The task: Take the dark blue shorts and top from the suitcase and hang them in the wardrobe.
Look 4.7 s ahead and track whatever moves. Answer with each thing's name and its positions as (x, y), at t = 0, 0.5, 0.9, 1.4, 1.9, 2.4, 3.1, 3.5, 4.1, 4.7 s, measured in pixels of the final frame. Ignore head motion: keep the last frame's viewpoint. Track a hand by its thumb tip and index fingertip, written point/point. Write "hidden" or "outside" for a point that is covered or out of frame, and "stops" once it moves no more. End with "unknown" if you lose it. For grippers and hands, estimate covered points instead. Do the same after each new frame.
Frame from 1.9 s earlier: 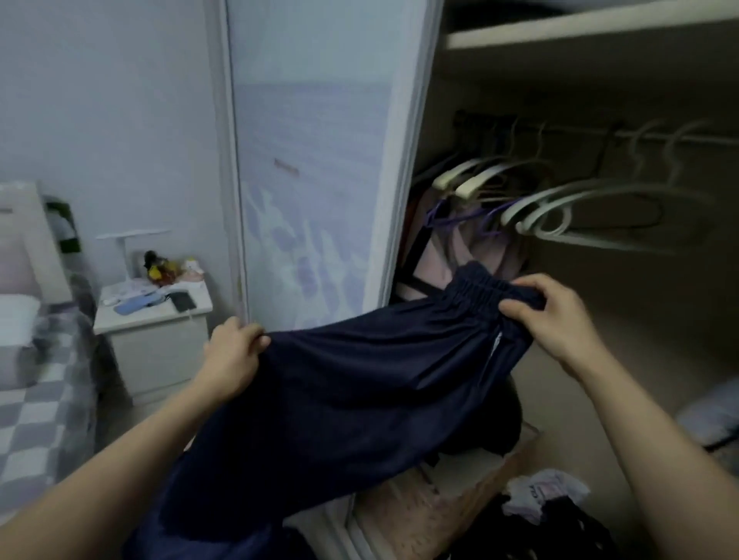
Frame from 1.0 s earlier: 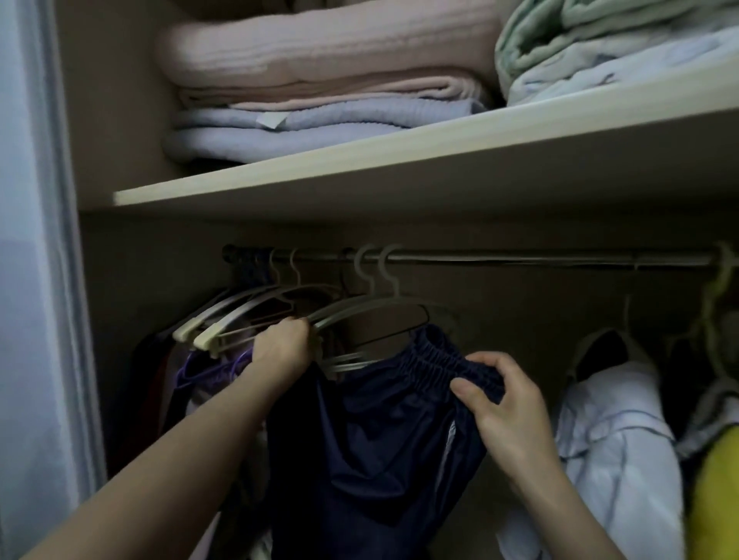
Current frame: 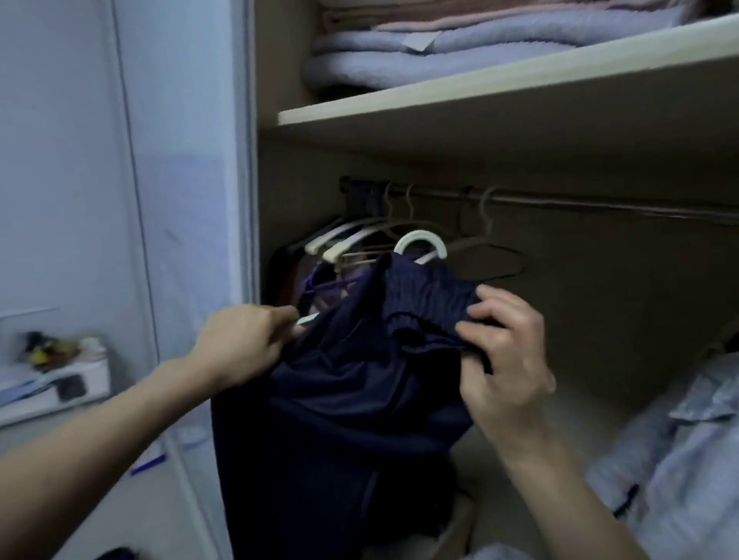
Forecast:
dark blue shorts: (341, 398) (69, 516) outside outside outside outside outside (140, 544) outside outside
pale green plastic hanger: (410, 263) (120, 332) (80, 373) (37, 382) (7, 400) (34, 382) (45, 411) (89, 418) (85, 392) (93, 371)
left hand: (303, 319)/(287, 323) (27, 370)/(51, 358) outside outside outside outside outside outside outside outside
right hand: (478, 325)/(464, 320) (258, 350)/(233, 339) (196, 486)/(206, 472) (143, 461)/(146, 449) (198, 392)/(206, 390) (215, 375)/(225, 367) (242, 373)/(233, 351) (277, 376)/(266, 364) (261, 376)/(263, 387) (238, 385)/(245, 413)

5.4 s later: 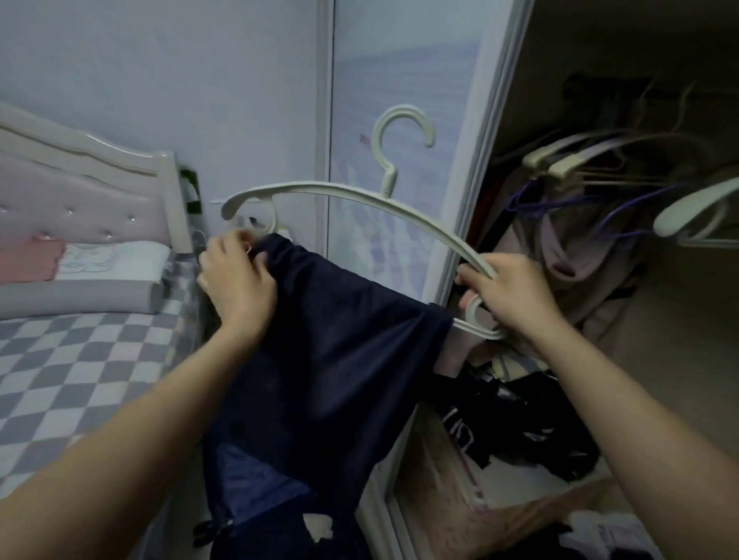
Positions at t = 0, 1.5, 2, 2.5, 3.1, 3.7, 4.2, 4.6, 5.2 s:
dark blue shorts: (329, 364) (337, 469) hidden hidden (303, 352) (252, 334) (344, 323) (266, 296) hidden
pale green plastic hanger: (385, 204) (355, 392) hidden hidden (316, 296) (300, 226) (336, 233) (303, 244) (308, 257)
dark blue top with white ruffle: hidden outside hidden hidden (284, 399) (341, 342) (323, 407) (318, 415) (308, 427)
left hand: (259, 255)/(254, 251) outside unknown
right hand: (457, 266)/(456, 283) (389, 445)/(391, 450) unknown

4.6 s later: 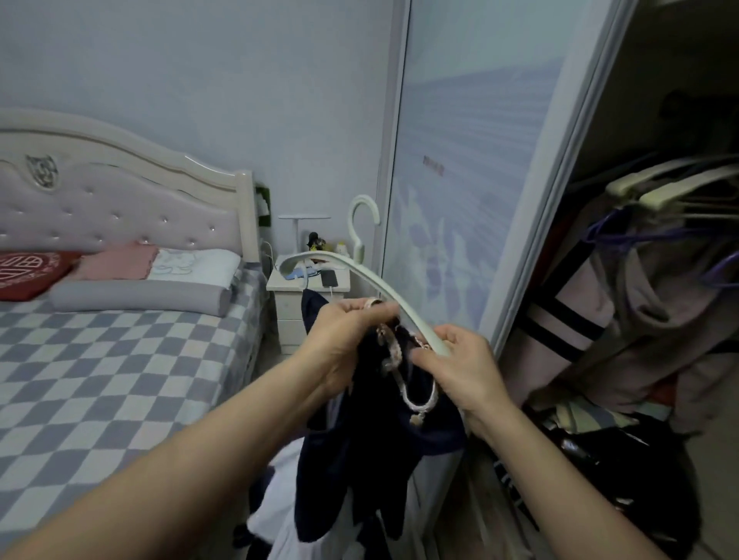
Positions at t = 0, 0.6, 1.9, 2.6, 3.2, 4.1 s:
dark blue shorts: (318, 318) hidden (331, 374) (297, 361) (269, 402) (296, 406)
pale green plastic hanger: (358, 269) (362, 281) (355, 266) (342, 291) (294, 330) (311, 321)
dark blue top with white ruffle: (358, 450) (347, 461) (402, 454) (358, 468) (361, 472) (392, 474)
left hand: (402, 311)/(399, 313) (311, 324)/(323, 322) (397, 504)/(378, 495) (404, 397)/(390, 392) (365, 375)/(377, 370) (385, 508)/(408, 481)
right hand: (407, 351)/(416, 349) (425, 346)/(432, 347) (405, 345)/(413, 341) (403, 367)/(411, 355) (357, 399)/(357, 372) (376, 404)/(383, 382)

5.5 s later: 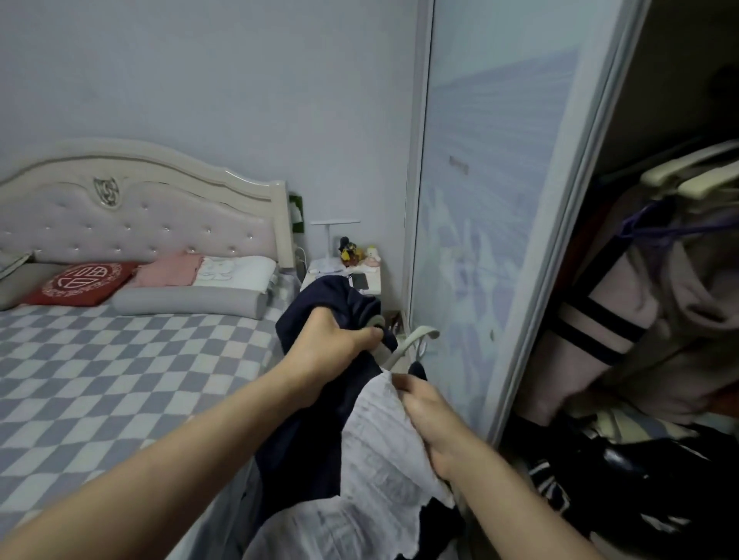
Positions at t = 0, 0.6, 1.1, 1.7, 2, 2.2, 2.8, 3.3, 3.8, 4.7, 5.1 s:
dark blue shorts: (294, 473) (326, 513) (468, 451) (392, 519) hidden hidden hidden hidden hidden hidden hidden
pale green plastic hanger: (404, 346) (419, 331) (486, 353) (524, 451) (465, 435) (427, 425) (325, 398) (316, 386) (337, 373) (333, 373) (368, 381)
dark blue top with white ruffle: (352, 398) (296, 432) (228, 390) (333, 362) (369, 399) (378, 405) (369, 471) (349, 460) (347, 458) (377, 466) (355, 480)
left hand: (383, 330)/(375, 331) (262, 364)/(278, 349) (220, 314)/(230, 327) (367, 279)/(381, 289) (381, 328)/(368, 337) (371, 352)/(359, 347) (347, 353)/(320, 362) (337, 324)/(326, 336) (363, 304)/(352, 308) (348, 293)/(339, 305) (400, 317)/(385, 325)
right hand: (371, 379)/(363, 385) (395, 370)/(394, 355) (484, 361)/(473, 365) (385, 363)/(392, 350) unknown

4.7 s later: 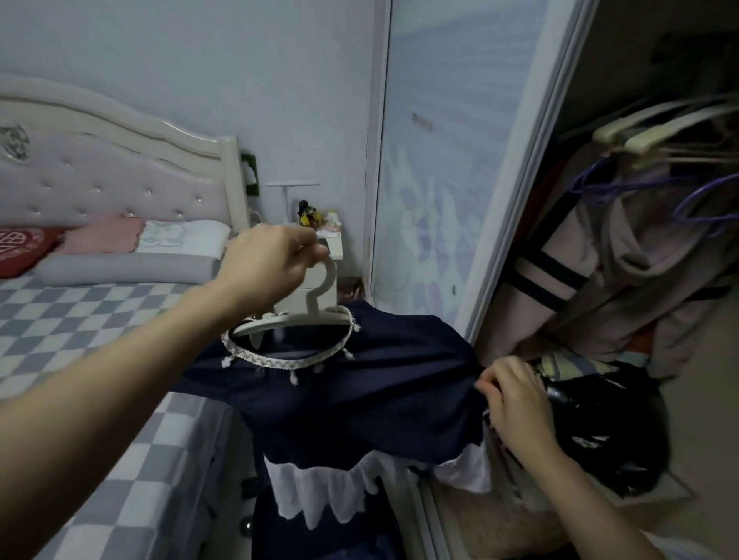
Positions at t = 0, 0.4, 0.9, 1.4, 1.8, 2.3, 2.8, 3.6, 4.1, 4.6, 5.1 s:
pale green plastic hanger: (312, 320) (347, 326) (376, 301) (384, 313) (371, 303) (350, 252) (335, 230) (351, 279) (380, 288) (395, 263) (472, 278)
dark blue top with white ruffle: (358, 404) (339, 416) (348, 413) (350, 406) (356, 424) (342, 366) (348, 364) (338, 391) (354, 410) (380, 384) (470, 396)
left hand: (325, 239)/(315, 253) (379, 261)/(363, 271) (204, 340)/(223, 306) (257, 311)/(272, 325) (308, 305)/(330, 285) (285, 266)/(302, 247) (272, 243)/(282, 245) (244, 240)/(280, 226) (258, 267)/(280, 247) (437, 307)/(437, 296) (421, 288)/(419, 290)
right hand: (481, 375)/(487, 386) (338, 332)/(344, 339) (366, 297)/(374, 312) (370, 321)/(376, 328) (367, 300)/(368, 301) (462, 325)/(452, 325) (462, 283)/(465, 296) (432, 311)/(437, 268) (461, 314)/(462, 278) (473, 301)/(471, 285) (565, 313)/(567, 290)

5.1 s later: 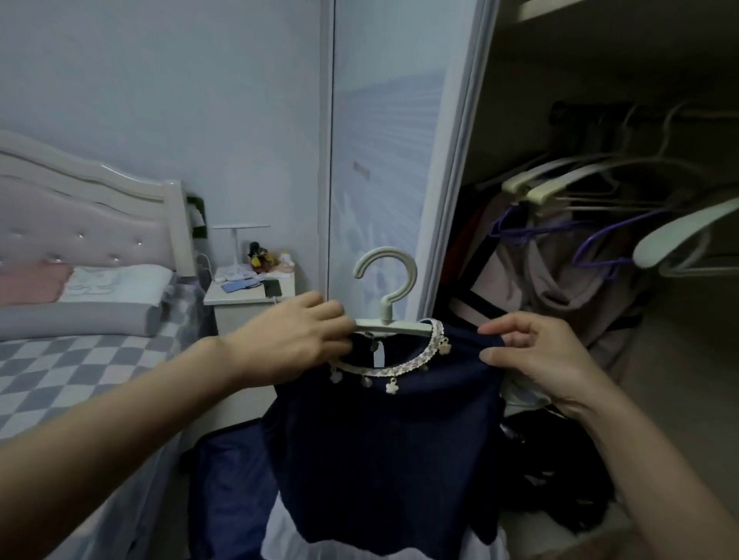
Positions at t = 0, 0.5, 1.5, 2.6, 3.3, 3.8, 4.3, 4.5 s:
pale green plastic hanger: (387, 327) (440, 324) (644, 337) outside outside outside outside outside
dark blue top with white ruffle: (387, 456) (417, 452) (555, 518) outside outside outside outside outside
left hand: (335, 340)/(336, 342) (361, 338)/(365, 334) (555, 299)/(563, 308) outside unknown
right hand: (478, 358)/(476, 335) (533, 375)/(532, 347) outside outside unknown

